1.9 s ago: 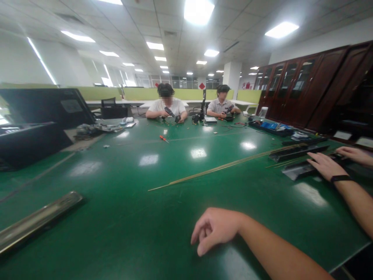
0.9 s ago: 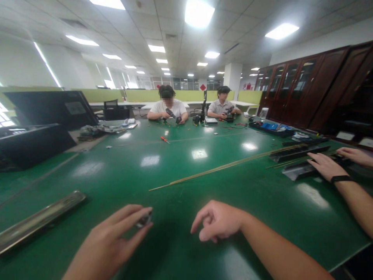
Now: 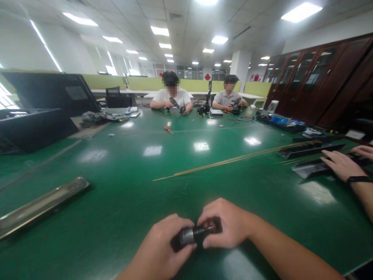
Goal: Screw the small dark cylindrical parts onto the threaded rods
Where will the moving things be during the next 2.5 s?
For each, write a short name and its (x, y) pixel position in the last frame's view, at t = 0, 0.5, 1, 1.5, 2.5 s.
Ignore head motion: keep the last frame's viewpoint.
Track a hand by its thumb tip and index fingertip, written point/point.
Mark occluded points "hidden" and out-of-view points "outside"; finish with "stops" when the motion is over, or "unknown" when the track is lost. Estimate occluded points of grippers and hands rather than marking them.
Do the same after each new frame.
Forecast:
left hand: (188, 241)/(195, 233) (194, 245)/(198, 236) (191, 241)/(196, 230) (189, 239)/(194, 228) (184, 235)/(190, 223)
right hand: (203, 254)/(198, 234) (203, 250)/(200, 241) (201, 241)/(199, 237) (202, 242)/(200, 236) (202, 235)/(203, 232)

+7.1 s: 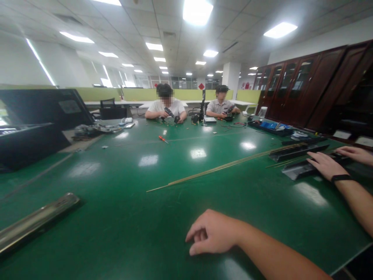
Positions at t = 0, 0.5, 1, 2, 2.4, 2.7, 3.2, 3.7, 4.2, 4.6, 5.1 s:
dark metal threaded shaft with silver collar: hidden hidden (124, 216) (184, 241) (184, 239) (183, 238) (183, 237) (182, 236) (182, 235) stops
right hand: (189, 261)/(186, 246) (190, 261)/(185, 246) (191, 255)/(182, 228) (195, 248)/(192, 241) (195, 247)/(193, 241) (192, 244)/(193, 240) (194, 242)/(195, 238) (194, 241)/(196, 239) (195, 240)/(196, 237) (195, 239)/(197, 236) (196, 236)/(197, 235)

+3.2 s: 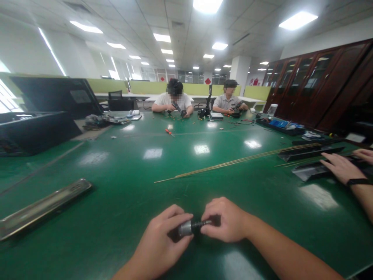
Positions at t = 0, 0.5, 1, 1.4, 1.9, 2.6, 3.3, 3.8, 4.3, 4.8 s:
dark metal threaded shaft with silver collar: (191, 227) (190, 226) (189, 225) (189, 224) (188, 224) (187, 223) (187, 222) (185, 222) stops
left hand: (188, 231)/(196, 220) (187, 231)/(195, 219) (186, 229)/(195, 217) (186, 228)/(194, 217) (186, 227)/(194, 217) (185, 227)/(192, 215) (183, 225)/(192, 215) (182, 224)/(190, 213) stops
right hand: (202, 232)/(202, 229) (202, 232)/(203, 230) (202, 231)/(203, 228) (203, 229)/(204, 227) (203, 227)/(204, 226) (204, 227)/(205, 226) (204, 226)/(205, 225) stops

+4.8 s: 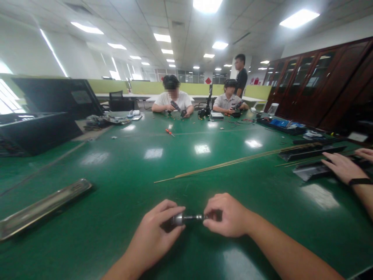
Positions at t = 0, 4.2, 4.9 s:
right hand: (205, 224)/(206, 223) (202, 262)/(192, 239) (202, 263)/(192, 240)

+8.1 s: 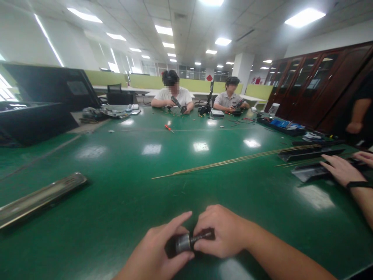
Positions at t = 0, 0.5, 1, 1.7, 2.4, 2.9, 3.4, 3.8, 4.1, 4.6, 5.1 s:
right hand: (195, 251)/(195, 244) (197, 251)/(195, 244) (197, 247)/(196, 241) (197, 247)/(196, 240) (198, 247)/(197, 240) (198, 246)/(198, 240) (198, 246)/(198, 240) (199, 245)/(198, 240) (199, 245)/(199, 239) stops

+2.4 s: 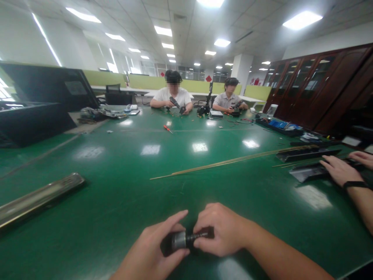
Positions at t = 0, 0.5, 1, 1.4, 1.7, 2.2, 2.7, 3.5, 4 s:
left hand: (181, 248)/(186, 214) (181, 248)/(186, 214) (180, 248)/(186, 214) (180, 247)/(186, 214) (180, 248)/(184, 214) (180, 247)/(185, 217) (179, 247)/(185, 216) (179, 244)/(183, 214) (178, 241)/(181, 213)
right hand: (196, 248)/(196, 241) (197, 247)/(196, 241) (197, 247)/(196, 241) (198, 246)/(197, 241) (198, 246)/(198, 240) (198, 246)/(198, 241) (201, 246)/(200, 242) (202, 243)/(201, 239) (202, 239)/(203, 236)

